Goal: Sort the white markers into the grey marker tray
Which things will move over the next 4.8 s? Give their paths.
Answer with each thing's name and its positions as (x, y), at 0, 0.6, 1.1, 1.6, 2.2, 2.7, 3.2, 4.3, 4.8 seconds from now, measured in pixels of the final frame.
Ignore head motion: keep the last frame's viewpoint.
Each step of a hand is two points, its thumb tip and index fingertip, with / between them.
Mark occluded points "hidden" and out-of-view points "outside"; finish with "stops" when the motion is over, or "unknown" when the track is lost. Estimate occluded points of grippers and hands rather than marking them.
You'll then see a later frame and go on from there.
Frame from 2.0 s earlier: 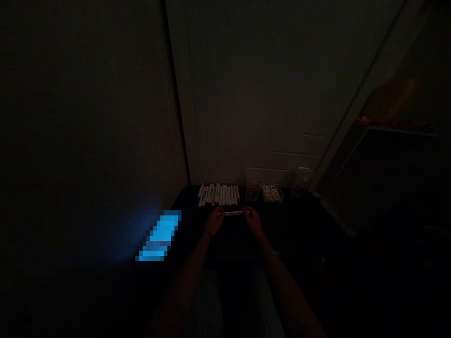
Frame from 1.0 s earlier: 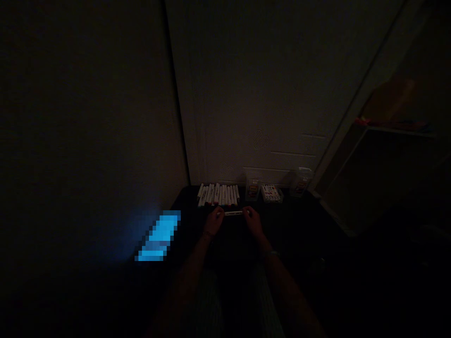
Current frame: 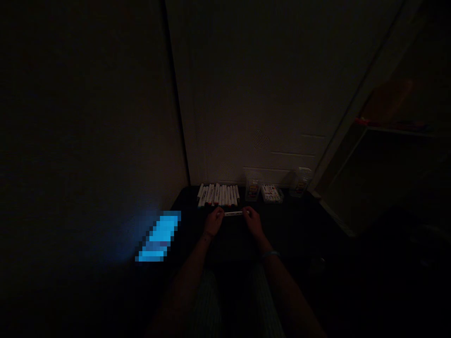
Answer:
left hand: (224, 212)/(225, 214) (224, 212)/(225, 213) (224, 212)/(225, 214) (225, 213)/(225, 214) (223, 211)/(224, 211) (221, 208)/(222, 206) (220, 208)/(223, 214) (223, 208)/(224, 222) (222, 208)/(225, 221)
right hand: (245, 210)/(242, 211) (245, 210)/(242, 211) (246, 210)/(242, 211) (245, 210)/(242, 211) (245, 210)/(242, 211) (251, 208)/(246, 207) (251, 208)/(247, 207) stops

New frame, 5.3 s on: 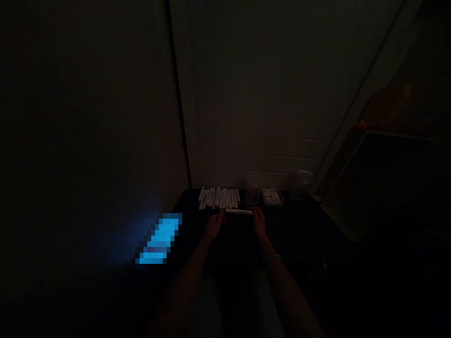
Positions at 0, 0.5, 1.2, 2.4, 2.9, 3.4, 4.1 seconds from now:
left hand: (222, 212)/(226, 224) (224, 212)/(225, 223) (228, 215)/(226, 223) (227, 213)/(224, 213) stops
right hand: (254, 211)/(249, 210) (255, 211)/(250, 210) (252, 212)/(247, 211) (247, 213)/(242, 215) stops

